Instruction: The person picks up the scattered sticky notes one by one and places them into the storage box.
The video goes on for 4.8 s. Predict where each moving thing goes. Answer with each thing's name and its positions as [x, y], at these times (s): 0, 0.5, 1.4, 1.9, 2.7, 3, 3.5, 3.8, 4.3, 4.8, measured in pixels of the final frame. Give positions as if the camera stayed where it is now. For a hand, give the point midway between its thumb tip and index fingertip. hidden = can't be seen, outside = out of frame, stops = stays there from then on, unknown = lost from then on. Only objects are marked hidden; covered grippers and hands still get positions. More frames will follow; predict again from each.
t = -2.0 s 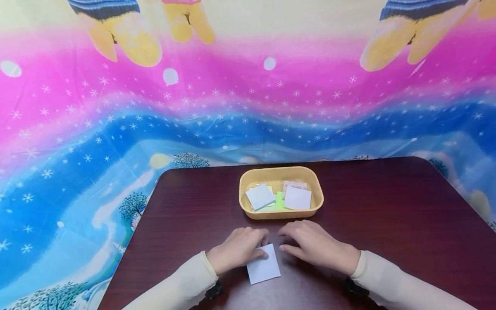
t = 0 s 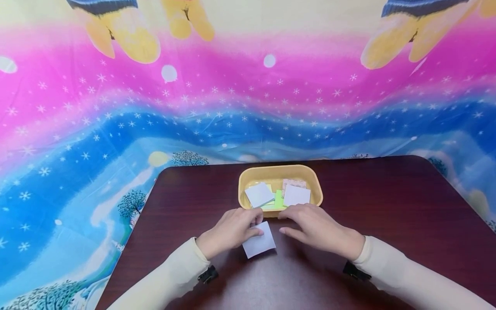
white square sticky note pad: [257, 239] [258, 234] [258, 224] [259, 217] [259, 206] [258, 202] [259, 198] [260, 195] [261, 193] [262, 190]
left hand: [263, 232] [263, 226] [262, 214] [262, 207] [261, 197] [260, 194] [262, 188] [262, 186] [264, 183] [265, 181]
right hand: [282, 226] [282, 219] [284, 213] [284, 211] [284, 206] [283, 205] [283, 200] [285, 199] stops

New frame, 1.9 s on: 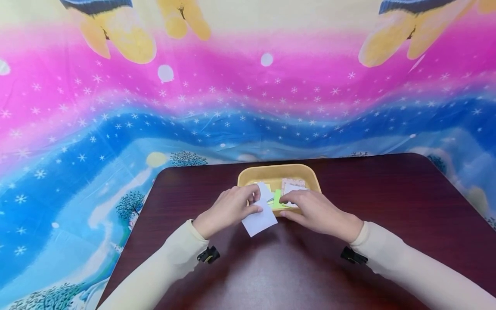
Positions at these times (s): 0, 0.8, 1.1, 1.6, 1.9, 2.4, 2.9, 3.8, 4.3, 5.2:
white square sticky note pad: [258, 217] [258, 206] [257, 202] [258, 198] [259, 195] [260, 192] [261, 190] [266, 195] stops
left hand: [261, 207] [260, 197] [259, 194] [261, 188] [261, 185] [263, 183] [264, 181] [269, 185] stops
right hand: [283, 210] [283, 206] [282, 204] [282, 200] [283, 198] stops

